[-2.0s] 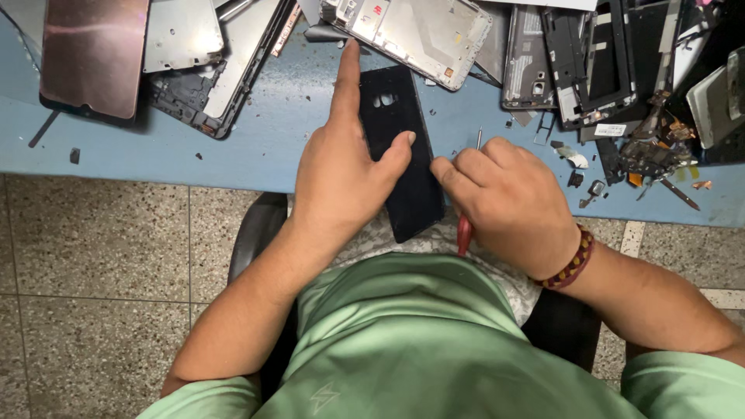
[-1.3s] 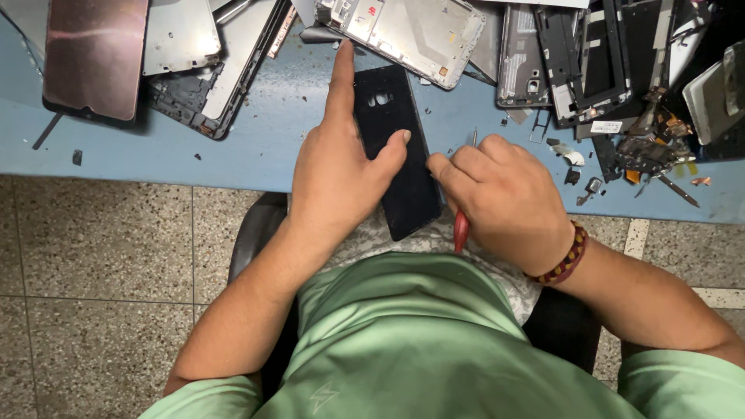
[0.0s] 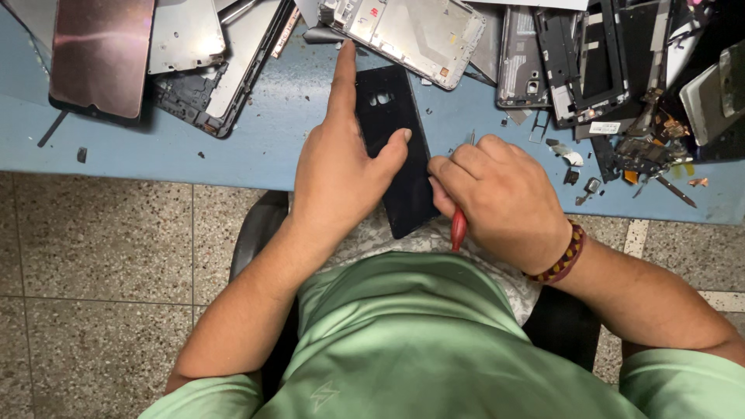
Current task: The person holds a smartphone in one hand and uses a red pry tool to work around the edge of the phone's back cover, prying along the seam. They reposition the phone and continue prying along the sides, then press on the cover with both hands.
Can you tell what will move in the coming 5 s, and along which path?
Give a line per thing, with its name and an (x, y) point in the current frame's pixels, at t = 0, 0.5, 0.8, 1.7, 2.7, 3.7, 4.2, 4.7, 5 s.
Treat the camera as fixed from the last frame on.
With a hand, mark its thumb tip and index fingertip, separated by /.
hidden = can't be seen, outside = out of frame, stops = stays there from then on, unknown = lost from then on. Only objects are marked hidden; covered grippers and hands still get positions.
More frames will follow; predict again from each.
red-handled pry tool: (460, 215) (461, 217) (460, 219) (444, 213) (461, 206) (455, 204) (451, 197) (452, 200) (456, 199)
left hand: (404, 137)/(335, 41) (403, 138)/(334, 40) (404, 139)/(334, 41) (403, 135)/(334, 35) (405, 143)/(337, 45) (399, 141)/(330, 46) (403, 145)/(336, 53) (405, 144)/(342, 55) (406, 141)/(343, 48)
right hand: (437, 193)/(434, 169) (435, 193)/(432, 164) (435, 194)/(433, 172) (433, 181)/(449, 182) (440, 184)/(439, 167) (434, 182)/(441, 170) (438, 176)/(447, 171) (441, 178)/(457, 177) (448, 175)/(461, 174)

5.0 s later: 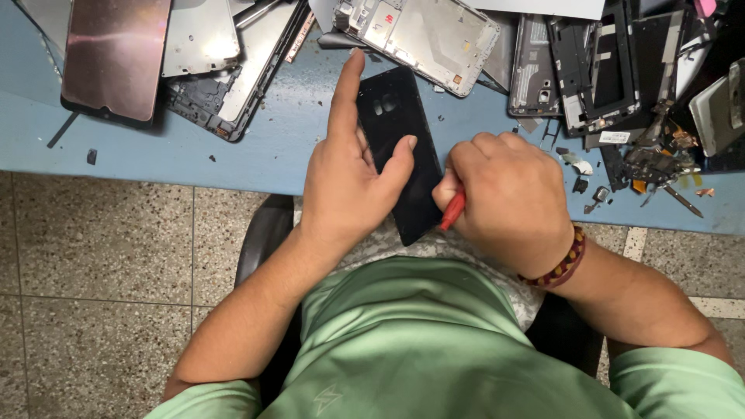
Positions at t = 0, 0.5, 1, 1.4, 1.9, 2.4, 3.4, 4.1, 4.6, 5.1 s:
black phone back cover: (402, 155) (420, 164) (434, 187) (439, 174) (444, 191) (442, 182) (438, 178) (433, 172) (424, 172) (415, 178)
red-handled pry tool: (456, 203) (484, 175) (447, 117) (383, 83) (329, 119) (336, 100) (336, 102) (347, 95) (486, 112) (527, 188)
left hand: (407, 144)/(346, 50) (426, 152)/(358, 52) (437, 163)/(383, 66) (446, 160)/(403, 166) (447, 166)/(430, 148) (452, 158)/(423, 147) (447, 158)/(420, 145) (442, 161)/(416, 145) (433, 161)/(383, 58) (422, 168)/(372, 69)
right hand: (449, 178)/(462, 177) (457, 147)/(470, 145) (407, 111)/(422, 103) (370, 95)/(370, 83) (341, 83)/(349, 75) (339, 97)/(350, 70) (341, 83)/(338, 81) (346, 91)/(343, 76) (443, 105)/(476, 95) (487, 177)/(505, 170)

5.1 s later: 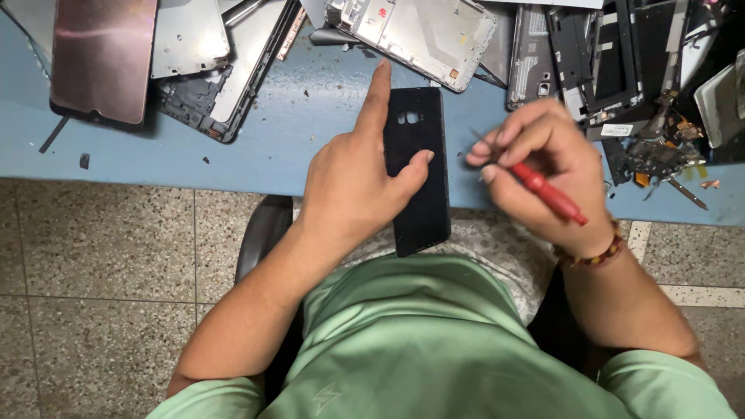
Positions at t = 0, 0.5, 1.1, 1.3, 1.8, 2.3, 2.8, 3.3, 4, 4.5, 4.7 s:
red-handled pry tool: (530, 179) (509, 203) (504, 187) (525, 177) (487, 187) (491, 199) (482, 191) (484, 208) (486, 209) (484, 214) (479, 203)
right hand: (490, 169)/(507, 161) (465, 187)/(488, 188) (466, 171)/(486, 173) (484, 164)/(499, 158) (459, 162)/(448, 141) (467, 178)/(450, 159) (464, 171)/(444, 147) (463, 191)/(445, 173) (463, 190)/(446, 170) (458, 195)/(445, 180) (448, 184)/(444, 165)

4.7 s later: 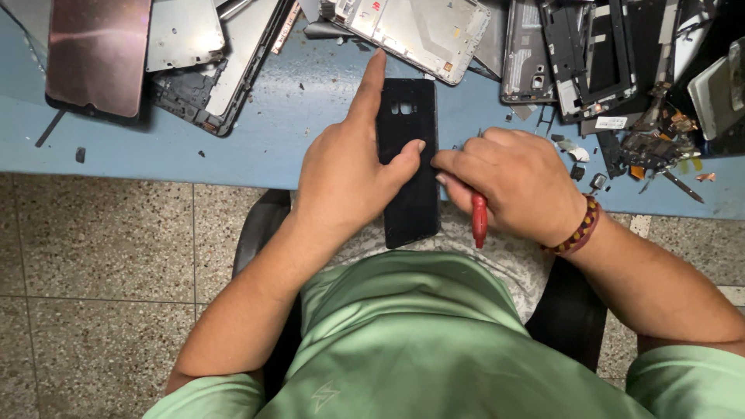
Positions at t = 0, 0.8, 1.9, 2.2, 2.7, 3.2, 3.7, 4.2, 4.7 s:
black phone back cover: (409, 163) (408, 164) (410, 164) (411, 165) (412, 165) (415, 162) (419, 159) (438, 165) (443, 157)
red-handled pry tool: (478, 204) (483, 219) (489, 224) (497, 226) (500, 216) (487, 223) (500, 171) (431, 97) (349, 89)
left hand: (414, 152)/(366, 51) (417, 151)/(367, 52) (417, 153)/(369, 52) (417, 154)/(369, 53) (419, 154)/(370, 52) (423, 152)/(375, 51) (425, 150)/(378, 50) (444, 154)/(417, 118) (452, 144)/(412, 143)
right hand: (447, 184)/(443, 166) (454, 200)/(449, 184) (447, 207)/(450, 193) (453, 214)/(452, 200) (453, 204)/(452, 189) (454, 201)/(453, 185) (464, 149)/(475, 143) (392, 88)/(396, 75) (335, 79)/(325, 78)

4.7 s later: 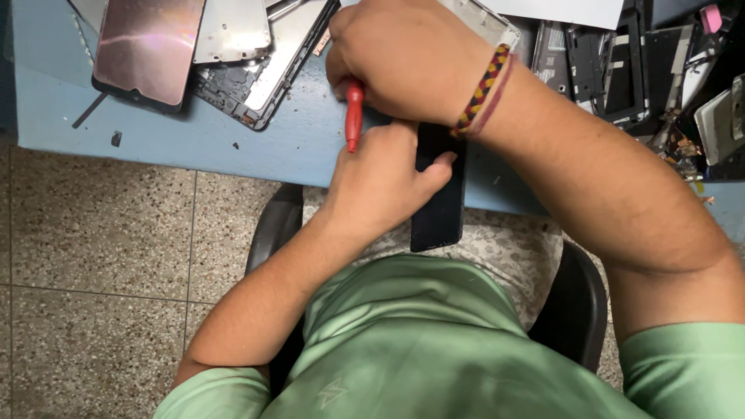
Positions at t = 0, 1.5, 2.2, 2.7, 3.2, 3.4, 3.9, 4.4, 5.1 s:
black phone back cover: (440, 171) (435, 168) (434, 170) (434, 171) (435, 171) (435, 171) (435, 169) (422, 176) (405, 186)
red-handled pry tool: (354, 99) (350, 88) (353, 88) (353, 103) (347, 98) (346, 96) (457, 57) (663, 127) (502, 243)
left hand: (450, 159)/(411, 156) (445, 161)/(404, 159) (445, 161)/(406, 156) (445, 163)/(403, 157) (446, 162)/(403, 158) (446, 163)/(405, 157) (444, 159)/(412, 75) (425, 166)/(387, 69) (411, 176)/(368, 79)
right hand: (341, 88)/(330, 87) (309, 82)/(321, 70) (320, 81)/(321, 66) (325, 76)/(310, 77) (332, 97)/(324, 91) (328, 94)/(326, 88) (388, 51)/(390, 39) (609, 88)/(578, 103) (453, 223)/(468, 224)

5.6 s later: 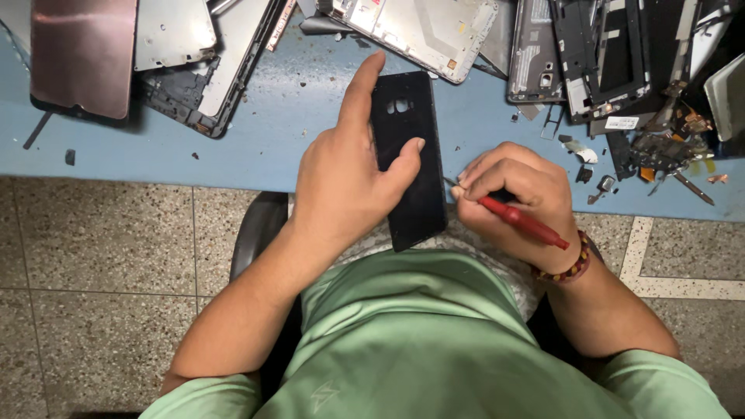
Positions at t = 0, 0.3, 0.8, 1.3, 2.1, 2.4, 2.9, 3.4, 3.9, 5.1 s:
black phone back cover: (409, 159) (403, 152) (406, 151) (402, 150) (393, 142) (394, 141) (399, 134) (399, 132) (400, 131) (378, 117)
red-handled pry tool: (508, 213) (508, 215) (481, 215) (487, 239) (515, 219) (511, 213) (520, 201) (505, 186) (509, 183) (513, 198)
left hand: (414, 148)/(366, 52) (409, 142)/(360, 48) (412, 132)/(366, 43) (406, 130)/(363, 46) (392, 123)/(340, 43) (394, 122)/(336, 38) (396, 111)/(338, 31) (396, 113)/(340, 29) (397, 109)/(341, 25) (387, 128)/(299, 36)
right hand: (458, 199)/(474, 198) (470, 170)/(460, 164) (456, 185)/(443, 167) (452, 211)/(448, 196) (465, 214)/(482, 207) (465, 201)/(477, 200) (469, 194)/(484, 192) (459, 173)/(468, 170) (463, 178)/(472, 175) (462, 187)/(481, 184)

